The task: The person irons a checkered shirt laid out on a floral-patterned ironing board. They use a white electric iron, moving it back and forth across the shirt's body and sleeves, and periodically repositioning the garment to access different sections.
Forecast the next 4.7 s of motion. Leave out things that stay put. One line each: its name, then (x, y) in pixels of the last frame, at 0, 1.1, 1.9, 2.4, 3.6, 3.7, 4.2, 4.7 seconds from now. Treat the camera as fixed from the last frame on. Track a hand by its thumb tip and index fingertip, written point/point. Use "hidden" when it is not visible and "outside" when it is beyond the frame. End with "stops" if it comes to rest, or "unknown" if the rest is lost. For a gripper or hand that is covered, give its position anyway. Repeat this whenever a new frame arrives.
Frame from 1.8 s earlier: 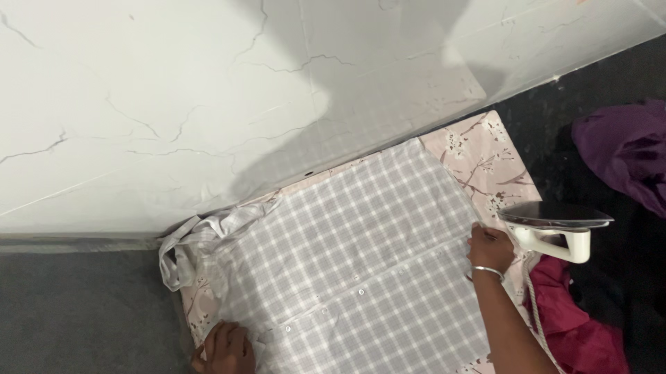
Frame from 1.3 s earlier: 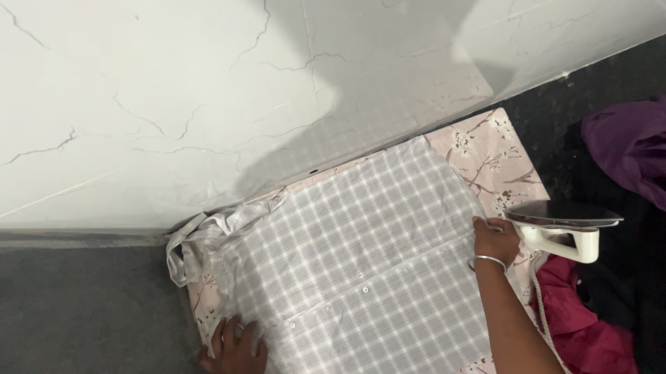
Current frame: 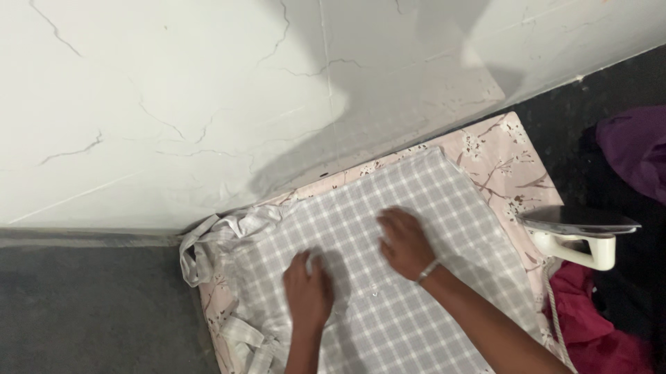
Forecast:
white electric iron: (578, 232) (578, 232) (578, 232) (578, 232) (478, 237) (470, 232) (465, 223) (456, 205)
left hand: (323, 273)/(315, 256) (307, 258)/(277, 238) (318, 329)/(284, 315) (323, 348)/(288, 336) (348, 360)/(320, 342) (353, 327)/(339, 313) (359, 260)/(331, 241) (357, 263)/(329, 243)
right hand: (383, 239)/(380, 219) (424, 197)/(436, 169) (465, 278)/(482, 251) (571, 276)/(598, 267) (477, 222)/(482, 214) (469, 222)/(475, 214) (462, 211)/(476, 207) (454, 187)/(470, 185)

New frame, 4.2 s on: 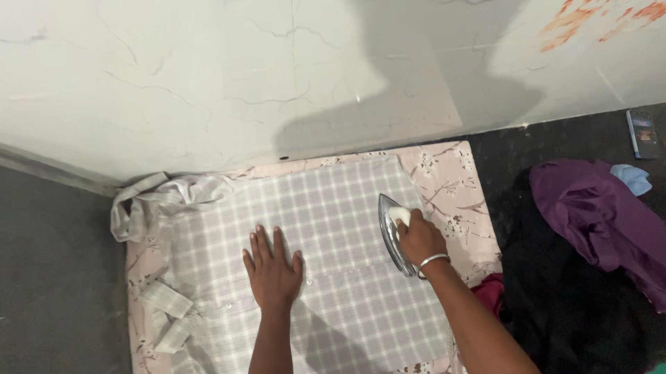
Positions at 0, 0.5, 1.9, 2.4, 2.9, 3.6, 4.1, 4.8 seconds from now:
white electric iron: (400, 235) (395, 218) (407, 215) (402, 197) (406, 212) (390, 221) (379, 202) (381, 225)
right hand: (399, 224)/(411, 223) (397, 201)/(410, 203) (409, 199)/(421, 200) (404, 181)/(417, 181) (407, 197)/(419, 198) (385, 208)/(400, 210) (374, 185)/(390, 189) (373, 220)/(385, 217)

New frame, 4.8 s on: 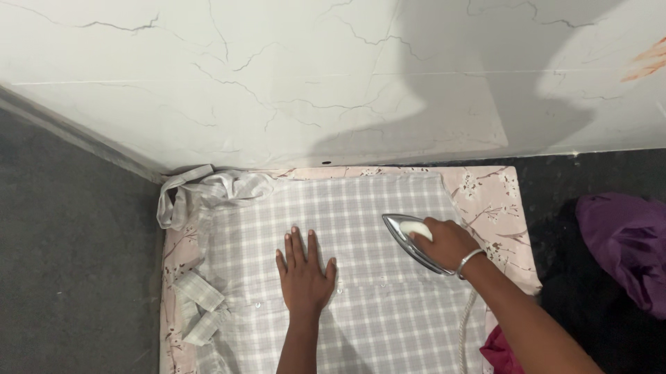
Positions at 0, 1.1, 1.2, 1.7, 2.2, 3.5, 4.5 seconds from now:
white electric iron: (419, 242) (408, 255) (406, 247) (395, 221) (390, 255) (375, 234) (348, 260)
left hand: (331, 258)/(308, 231) (331, 259)/(307, 233) (330, 260)/(307, 233) (329, 263)/(306, 236) (285, 268)/(263, 240) (267, 270)/(248, 245) (260, 281)/(238, 255)
right hand: (412, 236)/(423, 234) (397, 249)/(414, 250) (393, 238)/(412, 243) (386, 206)/(403, 221) (375, 261)/(388, 256) (362, 219)/(383, 230) (331, 268)/(347, 261)

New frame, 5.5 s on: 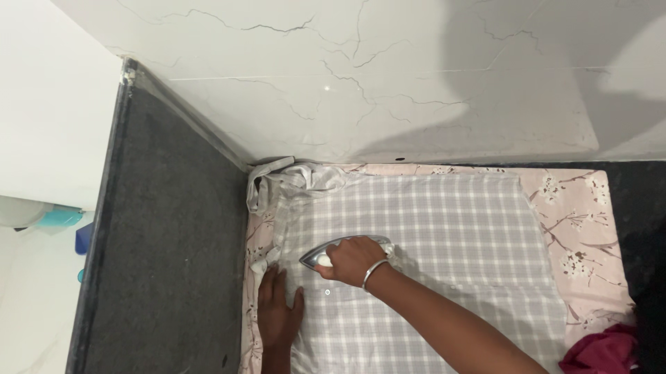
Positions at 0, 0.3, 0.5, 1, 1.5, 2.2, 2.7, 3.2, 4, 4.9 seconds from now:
white electric iron: (341, 258) (331, 241) (331, 230) (348, 216) (346, 248) (318, 235) (345, 225) (367, 213) (382, 217) (394, 198)
right hand: (317, 270)/(342, 263) (304, 249)/(329, 242) (304, 235)/(328, 231) (322, 213)/(348, 219) (320, 257)/(344, 252) (289, 229)/(318, 234) (321, 217)/(349, 228) (349, 200)/(374, 205) (363, 206)/(386, 214) (378, 194)/(402, 199)

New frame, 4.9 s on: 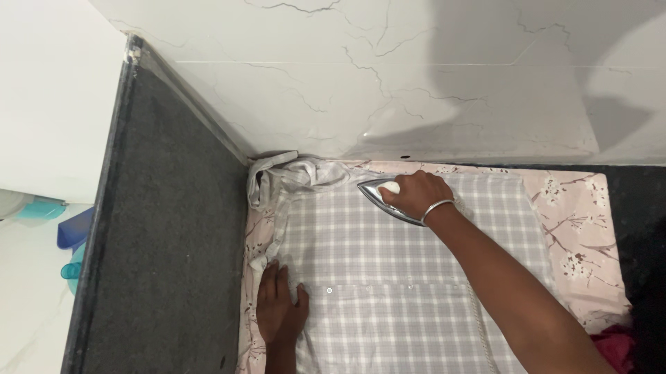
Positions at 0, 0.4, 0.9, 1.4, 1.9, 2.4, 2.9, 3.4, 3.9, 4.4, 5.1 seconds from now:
white electric iron: (396, 197) (436, 201) (489, 196) (515, 206) (510, 249) (510, 261) (465, 265) (377, 260) (380, 260) (472, 265) (461, 261)
right hand: (381, 193)/(404, 198) (422, 192)/(441, 196) (479, 186)/(496, 180) (504, 195)/(518, 197) (499, 248)/(516, 247) (501, 264)/(514, 260) (449, 269)/(460, 265) (357, 271)/(376, 270) (361, 271)/(381, 271) (458, 268)/(469, 264) (448, 267)/(458, 260)

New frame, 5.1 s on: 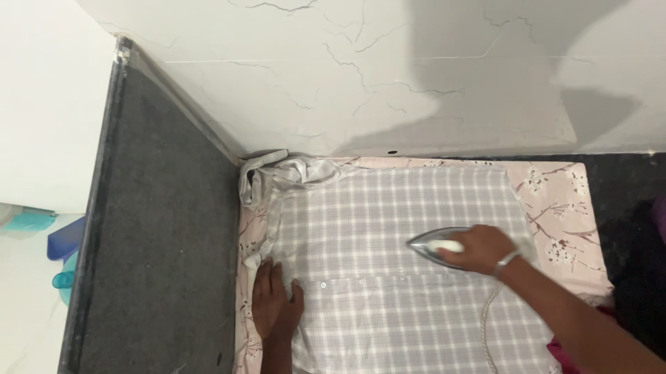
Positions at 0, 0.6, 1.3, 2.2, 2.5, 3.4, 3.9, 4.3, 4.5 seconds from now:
white electric iron: (451, 247) (333, 249) (363, 205) (493, 192) (508, 198) (335, 224) (318, 206) (332, 207) (362, 195)
right hand: (438, 253)/(448, 247) (310, 261)/(337, 259) (345, 196)/(365, 203) (483, 175)/(501, 180) (501, 178)/(518, 184) (312, 230)/(336, 232) (294, 213)/(322, 212) (310, 211)/(333, 209) (340, 193)/(366, 198)

